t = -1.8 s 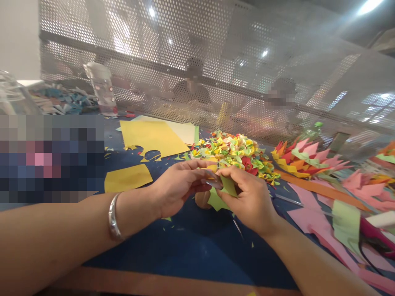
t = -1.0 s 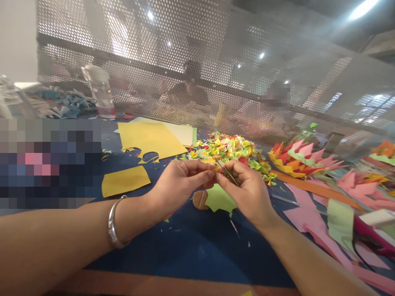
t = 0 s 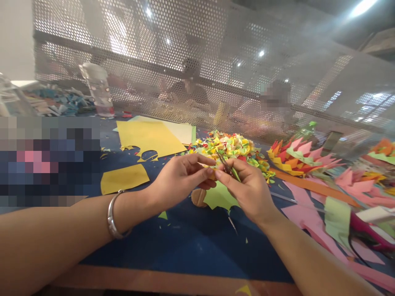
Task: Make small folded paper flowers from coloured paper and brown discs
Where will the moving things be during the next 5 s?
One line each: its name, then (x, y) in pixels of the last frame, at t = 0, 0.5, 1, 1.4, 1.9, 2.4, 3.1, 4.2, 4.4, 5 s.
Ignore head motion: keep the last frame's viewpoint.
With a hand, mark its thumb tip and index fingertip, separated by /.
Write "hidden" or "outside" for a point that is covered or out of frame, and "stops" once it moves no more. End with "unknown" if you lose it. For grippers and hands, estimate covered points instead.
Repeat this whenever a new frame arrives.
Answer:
small yellow paper circle: (211, 172) (212, 173) (213, 172) (201, 191) (203, 190) (194, 193) stops
small green paper circle: hidden hidden hidden (195, 172) (195, 159) (205, 169) (210, 173) (211, 173) (207, 168) (207, 173)
small dark thread snips: (225, 164) (226, 162) (228, 163) (218, 185) (218, 186) (218, 174) (223, 174) (226, 174) (224, 173) (223, 177)
brown cardboard disc: (209, 173) (203, 173) (197, 174) (191, 171) (185, 168) hidden hidden hidden hidden hidden
left hand: (216, 172)/(216, 168) (220, 177)/(211, 184) (207, 160)/(203, 174) (194, 177)/(194, 170) (197, 159)/(195, 163) (207, 171)/(205, 173) (213, 180)/(213, 184) (212, 175)/(208, 181) (213, 171)/(211, 177) (206, 182)/(208, 183)
right hand: (215, 171)/(220, 177) (218, 171)/(221, 176) (219, 171)/(221, 175) (206, 189)/(213, 194) (205, 190)/(215, 195) (213, 181)/(212, 177) (214, 178)/(217, 178) (213, 174)/(215, 178) (213, 175)/(214, 178) (214, 181)/(217, 184)

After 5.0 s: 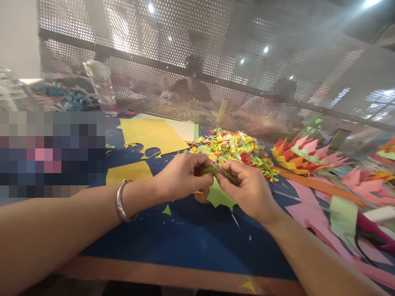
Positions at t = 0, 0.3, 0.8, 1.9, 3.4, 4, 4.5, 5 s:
small green paper circle: (210, 170) (215, 169) (215, 172) (211, 165) (212, 166) (213, 169) (192, 172) (191, 174)
small dark thread snips: (226, 173) (231, 170) (226, 173) (218, 176) (228, 170) (228, 166) (218, 169) (211, 167)
left hand: (209, 179)/(211, 179) (202, 169)/(202, 170) (216, 175)/(215, 170) (212, 170)/(209, 167) (221, 174)/(218, 166) (224, 176)/(216, 186) (194, 177)/(191, 180) (211, 167)/(204, 174)
right hand: (217, 178)/(220, 181) (220, 174)/(226, 181) (217, 179)/(221, 183) (215, 180)/(213, 174) (216, 172)/(217, 172) (216, 170)/(219, 173) (212, 176)/(215, 169) (208, 179)/(211, 168)

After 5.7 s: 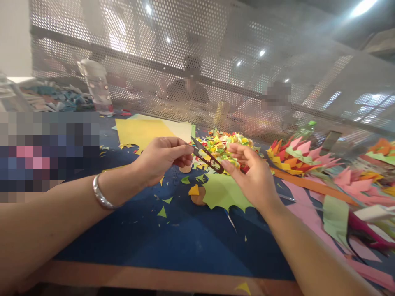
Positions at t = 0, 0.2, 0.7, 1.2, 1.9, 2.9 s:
small yellow paper circle: (194, 191) (194, 191) (194, 191) (193, 191) (193, 188) (202, 181)
small green paper circle: (186, 180) (186, 180) (187, 181) (193, 173) (194, 168) (198, 177)
small dark thread snips: (209, 157) (216, 164) (218, 174) (208, 180) (209, 179) (214, 173)
left hand: (196, 149)/(191, 156) (206, 160)/(202, 166) (184, 180)/(185, 177) (193, 175)/(194, 172) (197, 170)/(192, 169) (200, 178)/(198, 176)
right hand: (222, 162)/(227, 148) (209, 173)/(209, 166) (207, 178)/(209, 181) (195, 191)/(205, 190) (197, 186)/(203, 188) (204, 176)/(206, 181)

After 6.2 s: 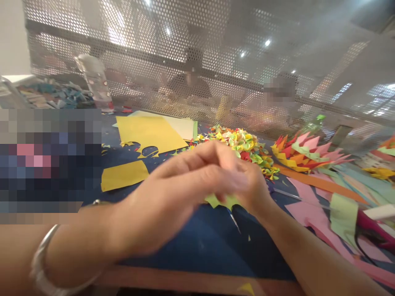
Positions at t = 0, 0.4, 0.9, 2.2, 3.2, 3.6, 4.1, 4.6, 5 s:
small yellow paper circle: (210, 171) (212, 170) (209, 168) (213, 167) (200, 145) (199, 145) (194, 139) (197, 143) (202, 156)
small green paper circle: (209, 173) (213, 172) (210, 170) hidden (196, 147) (196, 147) (191, 141) (196, 151) (200, 159)
small dark thread snips: (225, 166) (228, 165) (226, 167) (234, 152) (276, 164) (269, 166) (240, 151) (224, 140) (268, 170)
green paper sheet with scalloped edge: (223, 201) (223, 201) (223, 201) (223, 201) (223, 201) (223, 201) (225, 186) (195, 163) (186, 153)
left hand: (233, 187)/(221, 193) (213, 170)/(210, 172) (214, 170)/(205, 166) (216, 170)/(213, 166) (200, 147)/(194, 144) (200, 146)/(194, 144) (194, 141)/(190, 138) (198, 149)/(195, 145) (204, 159)/(199, 154)

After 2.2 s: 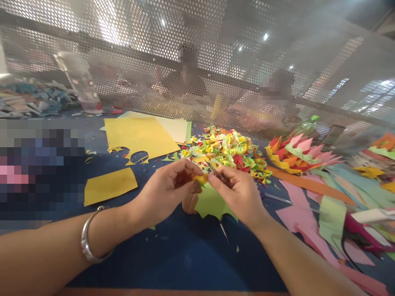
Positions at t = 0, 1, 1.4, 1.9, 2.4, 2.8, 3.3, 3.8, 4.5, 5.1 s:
small yellow paper circle: (201, 178) (187, 155) (186, 155) (181, 150) (184, 154) (190, 166) (190, 164) (195, 170) (204, 182) (206, 185)
small green paper circle: hidden (183, 158) (183, 158) (178, 152) (183, 162) (188, 170) (187, 169) (193, 176) (202, 188) (204, 193)
small dark thread snips: (216, 173) (258, 188) (253, 187) (221, 173) (210, 152) (255, 184) stops
green paper sheet with scalloped edge: (215, 203) (215, 203) (215, 203) (218, 215) (185, 181) (170, 167) stops
blue hot glue gun: hidden (279, 229) (279, 229) (279, 229) (279, 229) (279, 229) (263, 219) (277, 204) (254, 199) (254, 201)
left hand: (203, 182)/(201, 178) (186, 158)/(181, 154) (186, 157)/(181, 153) (180, 152)/(177, 147) (184, 161)/(182, 155) (192, 171)/(188, 163) (191, 170)/(183, 164) (195, 176)/(186, 171) (198, 183)/(193, 177) (199, 188)/(194, 184)
right hand: (208, 177)/(212, 187) (254, 195)/(255, 190) (246, 196)/(253, 203) (229, 188)/(241, 193) (211, 162)/(217, 164) (257, 190)/(258, 187) (280, 240)/(283, 238) (290, 221)/(278, 223) (243, 213)/(250, 235) (242, 219)/(248, 236)

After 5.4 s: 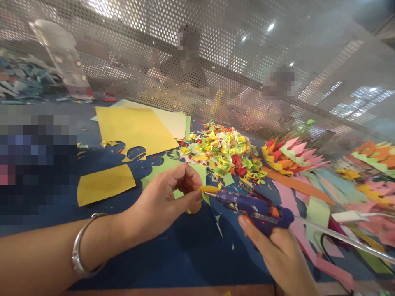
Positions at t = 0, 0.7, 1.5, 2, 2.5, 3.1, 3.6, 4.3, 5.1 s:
small yellow paper circle: (209, 189) (209, 187) (202, 180) (200, 181) (202, 187) (202, 189) (201, 189) (201, 190) (202, 186)
small green paper circle: (206, 197) (206, 195) (201, 185) (200, 186) (203, 192) (202, 193) hidden hidden hidden
left hand: (202, 192)/(197, 188) (204, 189)/(197, 185) (203, 185)/(198, 183) (203, 187)/(197, 184) (206, 192)/(198, 189) (206, 196)/(205, 189) (208, 191)/(201, 193) (208, 192)/(199, 197) (202, 181)/(203, 181)
right hand: (241, 223)/(250, 244) (244, 224)/(250, 241) (251, 212)/(253, 232) (260, 214)/(266, 237) (229, 205)/(231, 202) (212, 190)/(211, 196) (212, 191)/(210, 199) (210, 191)/(209, 199) (209, 195)/(205, 192)

